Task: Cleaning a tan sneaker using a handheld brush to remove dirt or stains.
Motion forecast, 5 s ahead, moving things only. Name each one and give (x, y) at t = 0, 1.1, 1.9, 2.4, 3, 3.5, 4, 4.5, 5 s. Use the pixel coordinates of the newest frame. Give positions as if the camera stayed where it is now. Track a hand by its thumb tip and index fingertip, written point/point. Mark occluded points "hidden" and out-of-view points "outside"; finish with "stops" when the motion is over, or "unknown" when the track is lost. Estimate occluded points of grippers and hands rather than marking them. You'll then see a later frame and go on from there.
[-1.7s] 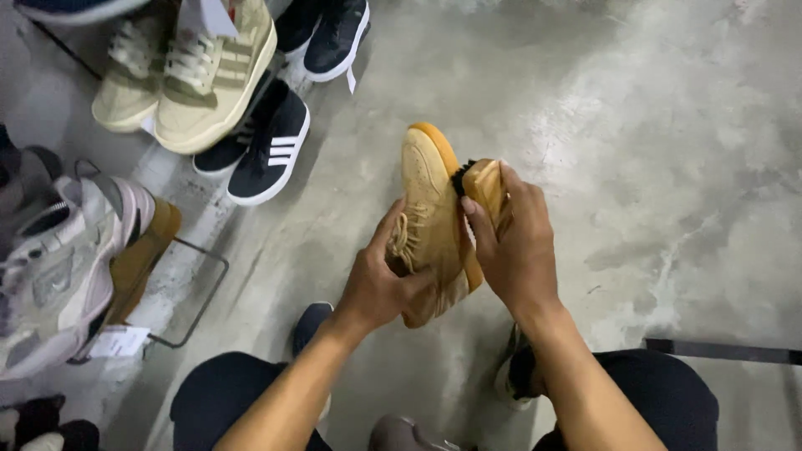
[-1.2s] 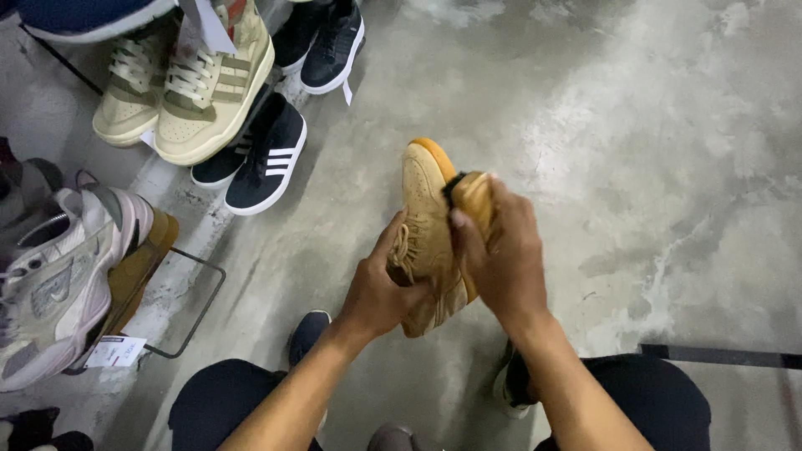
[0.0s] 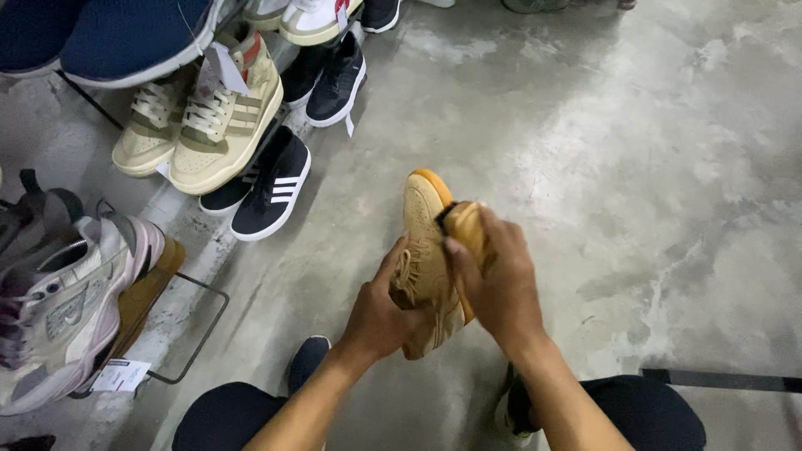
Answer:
tan suede sneaker: (430, 262) (430, 264) (425, 275) (444, 275) (473, 267) (468, 274) (454, 268) (440, 255) (445, 255)
wooden shoe brush with black bristles: (466, 233) (472, 230) (457, 239) (479, 250) (519, 236) (517, 242) (491, 245) (478, 243) (484, 240)
left hand: (431, 303)/(406, 231) (427, 310)/(411, 236) (428, 314)/(407, 237) (452, 306)/(423, 234) (479, 309)/(455, 238) (464, 320)/(457, 246) (449, 307)/(445, 238) (445, 298)/(438, 228) (440, 303)/(443, 233)
right hand: (451, 245)/(481, 210) (455, 241)/(486, 207) (443, 247)/(469, 206) (465, 271)/(494, 217) (504, 254)/(533, 209) (491, 257)/(531, 216) (477, 267)/(500, 219) (463, 267)/(487, 223) (468, 264)/(488, 215)

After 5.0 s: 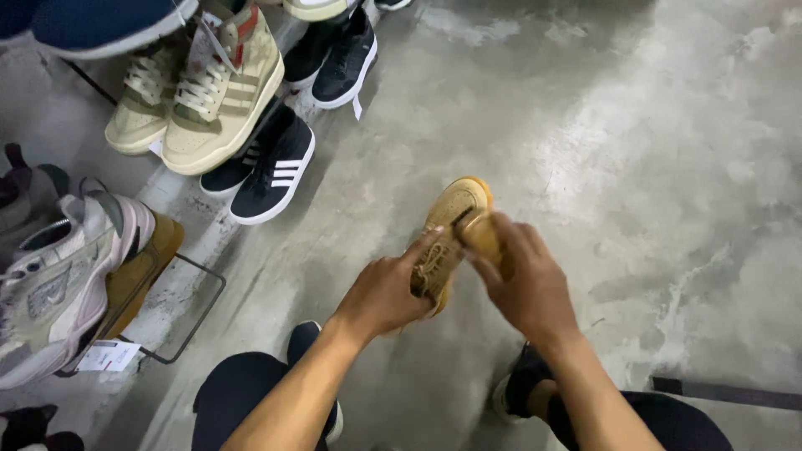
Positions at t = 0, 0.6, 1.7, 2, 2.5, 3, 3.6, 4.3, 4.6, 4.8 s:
tan suede sneaker: (440, 252) (443, 249) (423, 249) (404, 248) (392, 245) (387, 253) (393, 257) (392, 254) (392, 261) (404, 259)
wooden shoe brush with black bristles: (484, 238) (493, 227) (472, 226) (449, 229) (438, 221) (417, 242) (447, 213) (443, 232) (432, 233) (445, 248)
left hand: (431, 303)/(440, 228) (438, 295)/(440, 232) (408, 299)/(417, 229) (388, 299)/(396, 232) (379, 297)/(386, 231) (377, 299)/(386, 239) (383, 307)/(399, 248) (389, 305)/(379, 241) (393, 297)/(368, 228) (408, 309)/(389, 226)
right hand: (466, 262)/(490, 211) (478, 245)/(508, 204) (459, 245)/(484, 201) (438, 252)/(455, 204) (423, 239)/(448, 194) (407, 259)/(424, 217) (436, 225)/(457, 186) (430, 250)/(449, 202) (442, 244)/(455, 212) (419, 254)/(450, 206)

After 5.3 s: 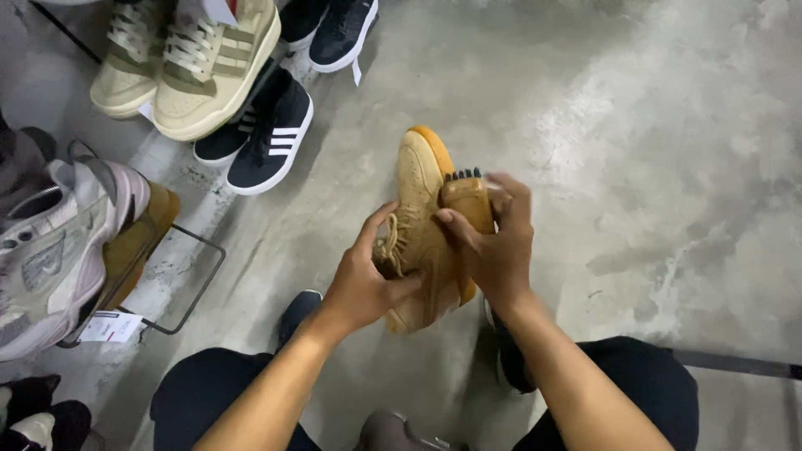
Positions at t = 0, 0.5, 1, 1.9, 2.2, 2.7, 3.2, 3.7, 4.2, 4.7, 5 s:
tan suede sneaker: (424, 231) (427, 230) (436, 214) (412, 214) (411, 207) (415, 209) (410, 212) (415, 213) (419, 211) (410, 208) (413, 207)
wooden shoe brush with black bristles: (466, 208) (469, 208) (486, 192) (446, 205) (451, 200) (464, 201) (469, 188) (481, 180) (463, 197) (449, 210) (468, 191)
left hand: (425, 280)/(399, 201) (432, 270)/(407, 194) (440, 258)/(406, 179) (425, 258)/(391, 183) (422, 257)/(389, 181) (408, 272)/(401, 191) (414, 264)/(399, 188) (426, 261)/(403, 188) (422, 268)/(401, 191) (417, 259)/(395, 179) (425, 264)/(398, 182)
right hand: (440, 212)/(492, 171) (438, 214)/(491, 184) (463, 195)/(516, 147) (434, 219)/(460, 174) (429, 215)/(466, 167) (439, 216)/(475, 171) (448, 206)/(484, 159) (462, 192)/(505, 156) (442, 214)/(487, 172) (428, 225)/(465, 185) (449, 201)/(491, 161)

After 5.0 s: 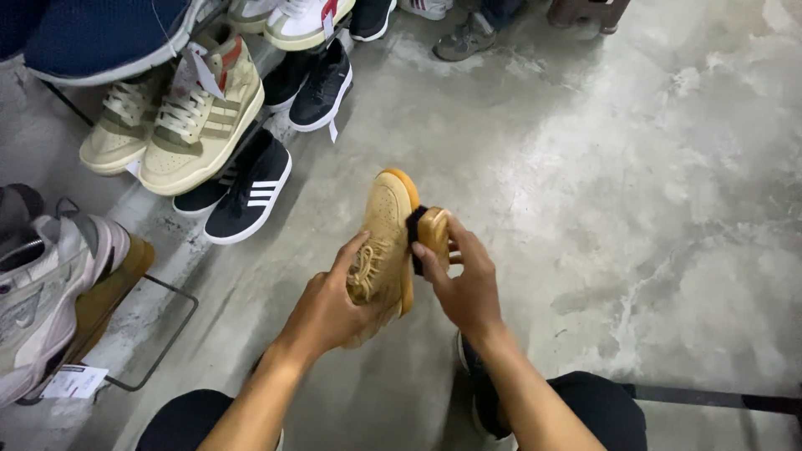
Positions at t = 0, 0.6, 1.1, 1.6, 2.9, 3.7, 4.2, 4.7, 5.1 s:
tan suede sneaker: (381, 254) (389, 261) (405, 278) (417, 278) (434, 277) (427, 275) (427, 275) (420, 292) (414, 293)
wooden shoe brush with black bristles: (430, 239) (427, 246) (449, 253) (462, 248) (471, 260) (465, 257) (466, 258) (476, 252) (480, 251)
left hand: (392, 306)/(368, 233) (394, 307)/(370, 233) (408, 321)/(386, 248) (420, 322)/(398, 247) (439, 313)/(413, 245) (428, 313)/(407, 244) (423, 317)/(409, 245) (423, 338)/(409, 260) (408, 345)/(418, 276)
right hand: (413, 249)/(448, 214) (412, 259)/(446, 220) (436, 262)/(463, 222) (447, 258)/(473, 217) (449, 264)/(485, 229) (447, 264)/(481, 226) (443, 267)/(478, 228) (462, 259)/(493, 225) (463, 261)/(492, 223)

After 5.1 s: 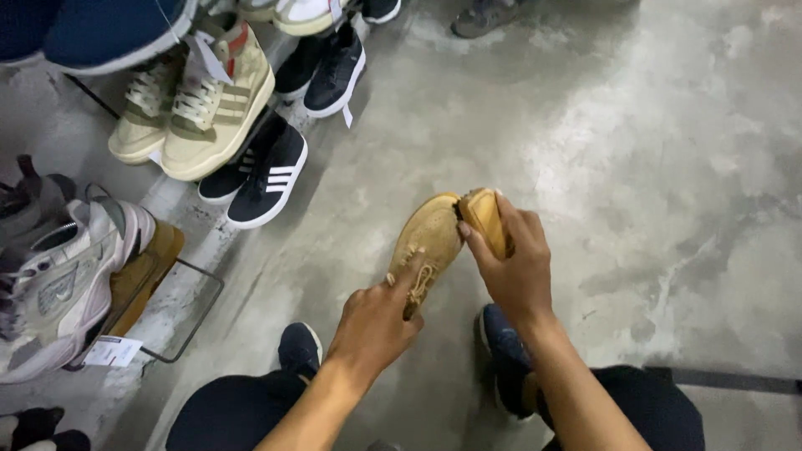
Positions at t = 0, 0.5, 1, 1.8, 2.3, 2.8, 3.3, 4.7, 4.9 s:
wooden shoe brush with black bristles: (484, 222) (456, 242) (440, 256) (455, 242) (450, 240) (444, 249) (463, 239) (456, 246) (487, 224)
left hand: (414, 318)/(422, 249) (413, 325)/(417, 263) (406, 316)/(401, 258) (409, 321)/(399, 257) (414, 321)/(407, 261) (417, 318)/(419, 257) (412, 314)/(418, 245) (405, 312)/(401, 247) (407, 313)/(405, 247)
right hand: (467, 232)/(496, 193) (442, 258)/(463, 215) (425, 268)/(443, 232) (441, 255)/(470, 222) (440, 253)/(452, 219) (439, 265)/(444, 233) (455, 252)/(460, 217) (442, 261)/(454, 222) (470, 234)/(496, 197)

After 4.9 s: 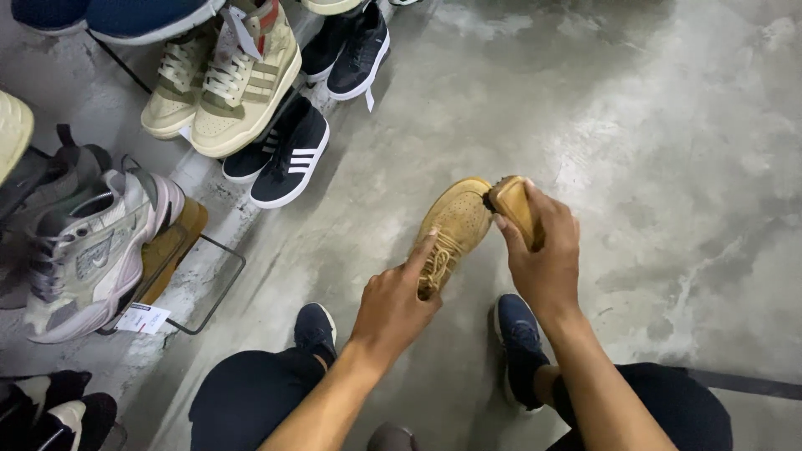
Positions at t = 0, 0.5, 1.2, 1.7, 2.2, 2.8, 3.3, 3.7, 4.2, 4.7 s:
tan suede sneaker: (442, 248) (448, 253) (428, 232) (443, 219) (439, 220) (434, 230) (422, 272) (424, 271) (432, 266) (432, 269)
wooden shoe brush with black bristles: (515, 210) (514, 210) (456, 213) (480, 196) (465, 205) (488, 191) (469, 255) (465, 250) (497, 223) (493, 217)
left hand: (431, 296)/(431, 230) (453, 301)/(435, 227) (437, 264)/(407, 207) (441, 268)/(427, 206) (431, 266)/(428, 210) (419, 279)/(418, 219) (420, 318)/(403, 270) (416, 319)/(409, 267) (420, 311)/(417, 264) (429, 309)/(409, 257)
right hand: (497, 220)/(526, 183) (492, 225)/(534, 185) (439, 234)/(461, 189) (472, 215)/(491, 173) (457, 225)/(469, 186) (468, 200)/(499, 163) (458, 272)/(468, 235) (455, 259)/(470, 226) (474, 232)/(504, 202) (477, 222)/(512, 190)

